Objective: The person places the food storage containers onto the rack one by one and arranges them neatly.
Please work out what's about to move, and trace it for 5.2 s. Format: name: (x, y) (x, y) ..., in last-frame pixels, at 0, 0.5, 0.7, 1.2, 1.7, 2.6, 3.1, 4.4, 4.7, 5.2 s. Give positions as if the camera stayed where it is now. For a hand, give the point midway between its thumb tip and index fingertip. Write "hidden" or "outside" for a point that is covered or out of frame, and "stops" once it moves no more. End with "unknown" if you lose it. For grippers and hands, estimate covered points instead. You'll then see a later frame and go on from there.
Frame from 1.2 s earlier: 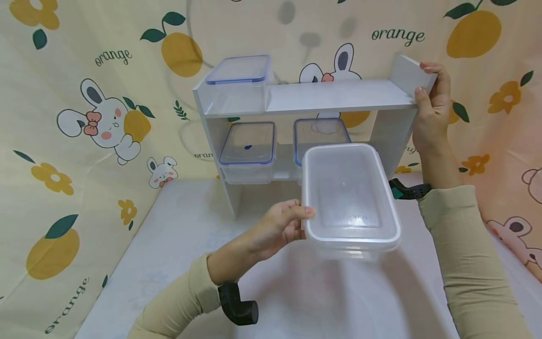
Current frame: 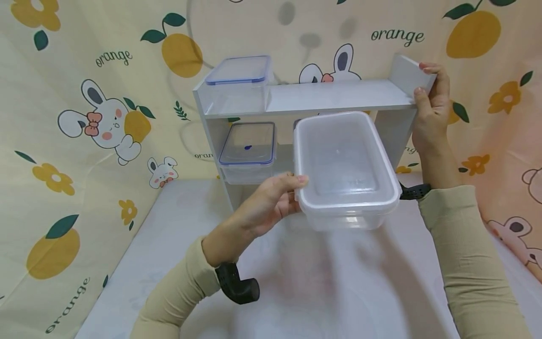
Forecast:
large clear food container with white lid: (346, 169) (343, 162) (345, 155) (348, 146) (352, 133) (348, 115) (346, 107) (348, 99) (348, 96) (344, 90)
left hand: (313, 179) (312, 173) (311, 167) (311, 156) (312, 142) (308, 118) (306, 109) (307, 92) (306, 90) (305, 84)

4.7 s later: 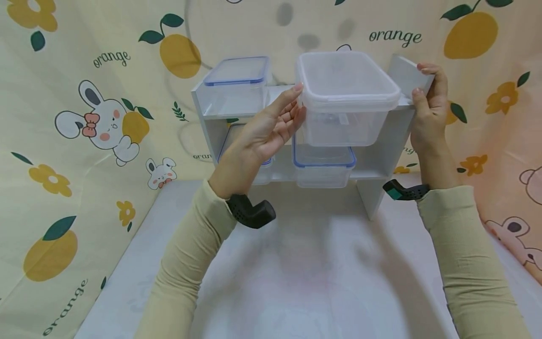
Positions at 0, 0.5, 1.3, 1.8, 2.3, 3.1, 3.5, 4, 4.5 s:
large clear food container with white lid: (346, 97) (342, 91) (339, 85) stops
left hand: (304, 90) (303, 85) (305, 83) (300, 94) (300, 101) (328, 109) (348, 112) (356, 103) (351, 102)

